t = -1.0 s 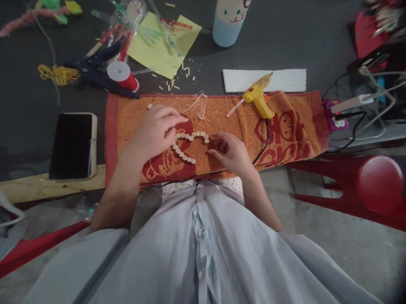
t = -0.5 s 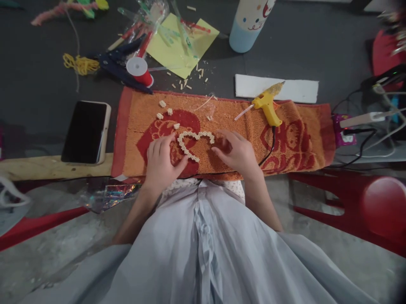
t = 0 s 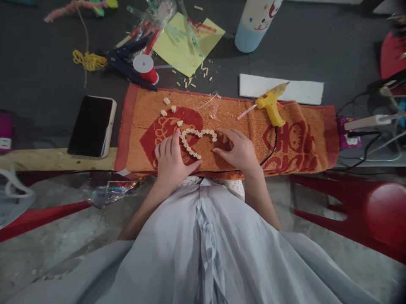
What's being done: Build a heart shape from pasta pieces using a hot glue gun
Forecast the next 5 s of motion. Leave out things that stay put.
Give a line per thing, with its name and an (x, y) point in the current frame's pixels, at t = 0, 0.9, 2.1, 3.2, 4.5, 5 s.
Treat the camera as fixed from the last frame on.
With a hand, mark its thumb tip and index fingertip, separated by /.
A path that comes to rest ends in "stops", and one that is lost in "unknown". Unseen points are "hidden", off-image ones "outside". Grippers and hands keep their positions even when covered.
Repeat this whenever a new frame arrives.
left hand: (199, 161)/(179, 129) (177, 144)/(182, 130) (176, 148)/(182, 137) (175, 149)/(181, 138) stops
right hand: (214, 148)/(217, 131) (224, 142)/(211, 130) (216, 143)/(216, 141) stops

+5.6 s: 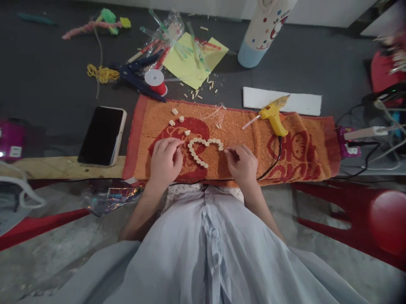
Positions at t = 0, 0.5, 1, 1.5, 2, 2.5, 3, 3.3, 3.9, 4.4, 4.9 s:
small pale pasta piece: (172, 122) (172, 122) (172, 122) (169, 123) (207, 148) (220, 161) (220, 163) (221, 155) (220, 151) stops
left hand: (178, 149)/(184, 143) (179, 125)/(180, 117) (162, 109)/(164, 113) (173, 126)/(170, 128) (205, 149)/(203, 148) (218, 164)/(216, 162) (218, 166)/(217, 163) (220, 158)/(219, 159) (220, 155)/(220, 154) (218, 155)/(220, 154) (216, 154)/(218, 159)
right hand: (227, 150)/(225, 152) (224, 147)/(223, 150) (225, 146)/(224, 149) (224, 146)/(223, 149) (231, 146)/(231, 148) (221, 164)/(220, 161) (221, 166)/(218, 163) (225, 159)/(223, 156) (227, 152)/(220, 141) stops

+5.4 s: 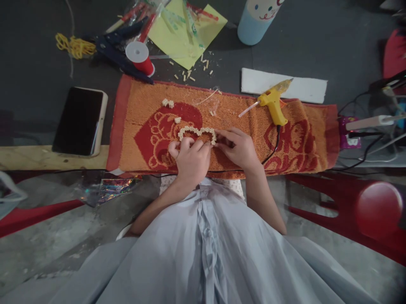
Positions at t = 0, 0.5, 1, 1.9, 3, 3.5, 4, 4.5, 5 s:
left hand: (208, 146)/(211, 149) (209, 145)/(211, 145) (208, 144)/(213, 144) (214, 146)/(211, 149) (210, 145)/(212, 147) (210, 145)/(213, 147) (207, 144)/(213, 145) (207, 145)/(211, 144) (196, 141)/(201, 135)

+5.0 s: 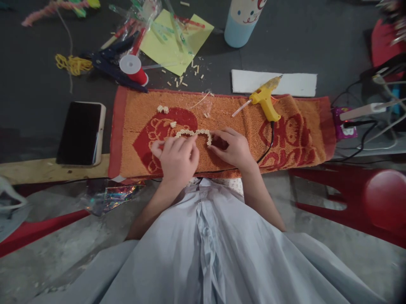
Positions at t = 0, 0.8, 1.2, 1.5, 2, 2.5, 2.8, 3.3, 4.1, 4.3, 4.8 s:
left hand: (191, 144)/(197, 137) (155, 145)/(162, 141) stops

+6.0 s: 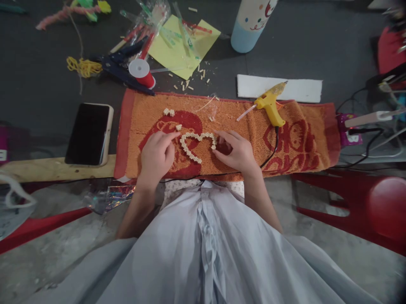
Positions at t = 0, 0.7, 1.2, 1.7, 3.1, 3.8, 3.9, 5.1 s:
left hand: (170, 142)/(179, 134) (177, 139)/(187, 131) (173, 142)/(182, 135) (172, 142)/(181, 136) (173, 143)/(181, 136) (173, 142)/(182, 136) (174, 139)/(182, 131) (211, 135)/(211, 137)

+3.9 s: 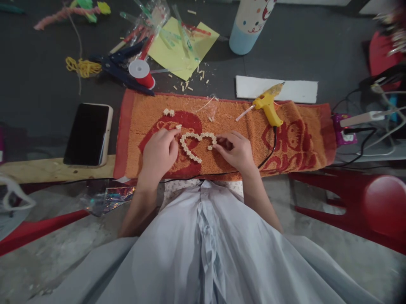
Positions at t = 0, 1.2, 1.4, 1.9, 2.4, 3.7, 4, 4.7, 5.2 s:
left hand: (174, 139)/(182, 131) (211, 134)/(211, 137) (211, 135)/(211, 136) (211, 135)/(211, 137) (210, 134)/(212, 136) (172, 142)/(178, 139) (173, 142)/(180, 139) (175, 139)/(184, 134) (177, 137)/(187, 132)

